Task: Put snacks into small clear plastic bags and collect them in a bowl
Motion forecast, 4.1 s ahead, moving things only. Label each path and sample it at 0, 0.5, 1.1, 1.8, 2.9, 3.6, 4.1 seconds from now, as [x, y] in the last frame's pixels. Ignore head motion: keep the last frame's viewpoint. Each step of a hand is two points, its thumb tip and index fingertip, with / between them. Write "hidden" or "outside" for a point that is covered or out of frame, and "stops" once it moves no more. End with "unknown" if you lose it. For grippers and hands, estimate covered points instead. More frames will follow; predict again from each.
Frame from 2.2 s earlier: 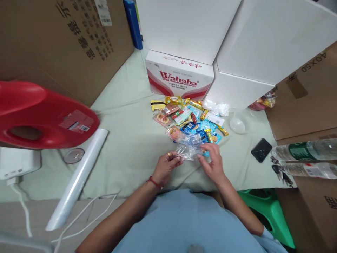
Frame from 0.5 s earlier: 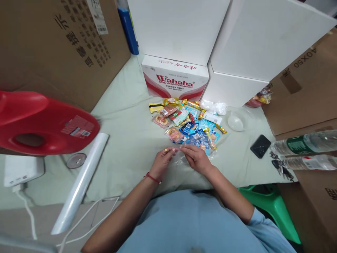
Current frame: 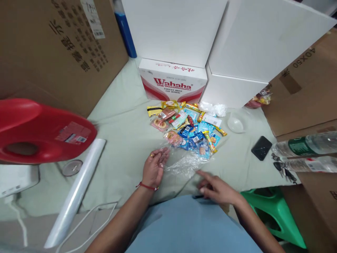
clear plastic bag: [184, 164] [182, 167] [181, 167] [187, 169] [180, 173] [180, 170] [180, 169]
dark blue snack packet: [195, 140] [195, 140] [195, 140] [195, 140] [187, 140] [201, 148] [200, 138]
left hand: [163, 151]/[160, 152] [161, 178]/[159, 172] [171, 152]/[169, 159] [172, 165]/[175, 155] [162, 180]/[165, 168] [162, 180]/[166, 168] [161, 181]/[161, 164]
right hand: [204, 181]/[197, 174] [190, 144]/[191, 146] [192, 151]/[191, 151] [205, 151]/[203, 153] [184, 146]/[185, 134] [205, 148]/[200, 142] [199, 140]/[205, 131]

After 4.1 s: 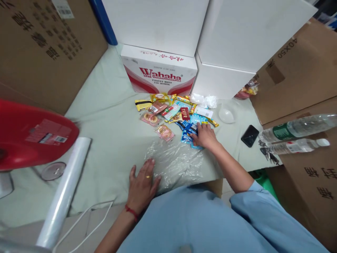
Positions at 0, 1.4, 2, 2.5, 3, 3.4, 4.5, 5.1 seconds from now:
clear plastic bag: [175, 163] [173, 169] [173, 166] [172, 168] [168, 172] [171, 170] [162, 156] [160, 157]
dark blue snack packet: [192, 131] [173, 158] [176, 159] [182, 152] [175, 159] [176, 160] [175, 157] [173, 160]
left hand: [156, 176]/[155, 159] [161, 165]/[159, 150] [160, 165]/[159, 151] [158, 166]/[155, 151] [141, 179]/[147, 164] [144, 192]/[154, 184] [152, 173]/[153, 169] [166, 171]/[170, 162]
right hand: [192, 133]/[198, 124] [181, 165]/[173, 150] [180, 165]/[172, 154] [185, 159]/[180, 149] [184, 175]/[182, 163] [197, 184]/[193, 185] [179, 151]/[178, 151] [173, 152]/[172, 155]

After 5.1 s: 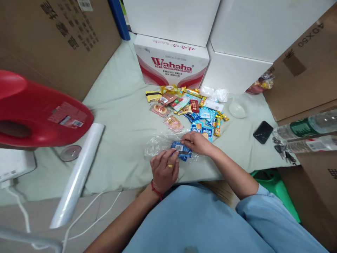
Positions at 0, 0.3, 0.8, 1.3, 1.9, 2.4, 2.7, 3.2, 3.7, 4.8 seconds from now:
clear plastic bag: [170, 146] [171, 147] [173, 150] [179, 149] [171, 146] [171, 146] [178, 146] [183, 147] [170, 144] [187, 153]
dark blue snack packet: [182, 150] [181, 151] [182, 152] [182, 152] [176, 151] [174, 147] [177, 146] [175, 144] [170, 145] [187, 153]
left hand: [175, 160]/[180, 151] [177, 165]/[184, 159] [180, 158]/[186, 149] [181, 156]/[185, 149] [176, 156]/[182, 153] [150, 141]/[149, 136] [172, 146]/[172, 143] [182, 159]/[190, 149] [180, 158]/[184, 157] [190, 154]/[189, 148]
right hand: [182, 142]/[181, 145] [183, 145]/[185, 148] [181, 145]/[182, 149] [188, 137]/[189, 136] [178, 162]/[171, 150] [183, 157]/[170, 150] [179, 157]/[171, 153] [196, 155]/[195, 147] [177, 140]/[176, 141] [193, 151]/[190, 143]

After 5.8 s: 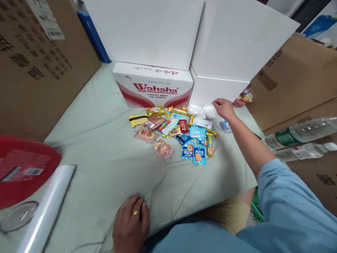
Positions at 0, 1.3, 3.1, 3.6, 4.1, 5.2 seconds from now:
clear plastic bag: [210, 111] [209, 133] [183, 167] [181, 165] [184, 160] [187, 181]
left hand: [144, 204]/[145, 200] [145, 205]/[147, 200] [171, 157]/[166, 162] [178, 165]/[173, 152] [172, 157]/[169, 157] [163, 169]/[158, 172]
right hand: [214, 104]/[211, 105] [214, 134]/[218, 135] [203, 154]/[202, 155] [183, 167]/[183, 168] [200, 159]/[198, 159] [210, 167]/[208, 164]

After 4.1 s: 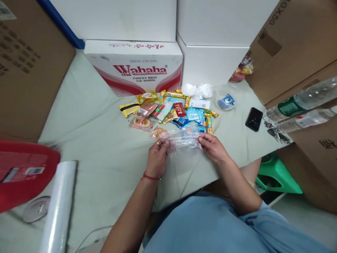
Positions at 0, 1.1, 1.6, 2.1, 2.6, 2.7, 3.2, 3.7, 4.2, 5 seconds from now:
clear plastic bag: [183, 142] [188, 161] [191, 159] [191, 158] [179, 159] [173, 160] [181, 166] [190, 167] [190, 166] [188, 167]
reddish-brown snack packet: [148, 108] [148, 108] [148, 108] [148, 108] [148, 108] [148, 108] [148, 108] [148, 108] [148, 108] [184, 158]
left hand: [170, 140]/[168, 141] [162, 152]/[158, 156] [175, 164]/[176, 144] [165, 152]/[169, 158] [154, 158]/[171, 162] [144, 157]/[164, 162] [158, 173]/[159, 164] [161, 173]/[161, 159] [163, 166]/[162, 155] [169, 176]/[163, 160]
right hand: [198, 138]/[197, 139] [210, 145]/[208, 143] [209, 144]/[207, 143] [219, 153]/[217, 153] [185, 148]/[186, 145] [190, 141]/[191, 140] [193, 140]/[196, 139] [208, 135]/[210, 139] [154, 108]/[151, 106] [194, 163]/[181, 160]

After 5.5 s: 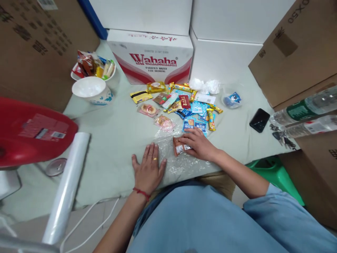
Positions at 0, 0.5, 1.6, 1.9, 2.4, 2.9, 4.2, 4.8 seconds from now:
clear plastic bag: [180, 155] [179, 156] [171, 143] [175, 142] [181, 141] [168, 140] [167, 141] [174, 144]
left hand: [164, 158]/[159, 144] [152, 175]/[166, 160] [148, 148]/[144, 141] [175, 151]/[182, 145] [175, 149]/[181, 145] [175, 151]/[181, 143] [176, 150]/[179, 150] [165, 137]/[150, 130]
right hand: [184, 150]/[176, 141] [204, 168]/[199, 161] [186, 141]/[186, 143] [187, 139]/[188, 143] [185, 123]/[183, 116] [179, 155]/[176, 153] [179, 145]/[174, 146] [179, 152]/[171, 148]

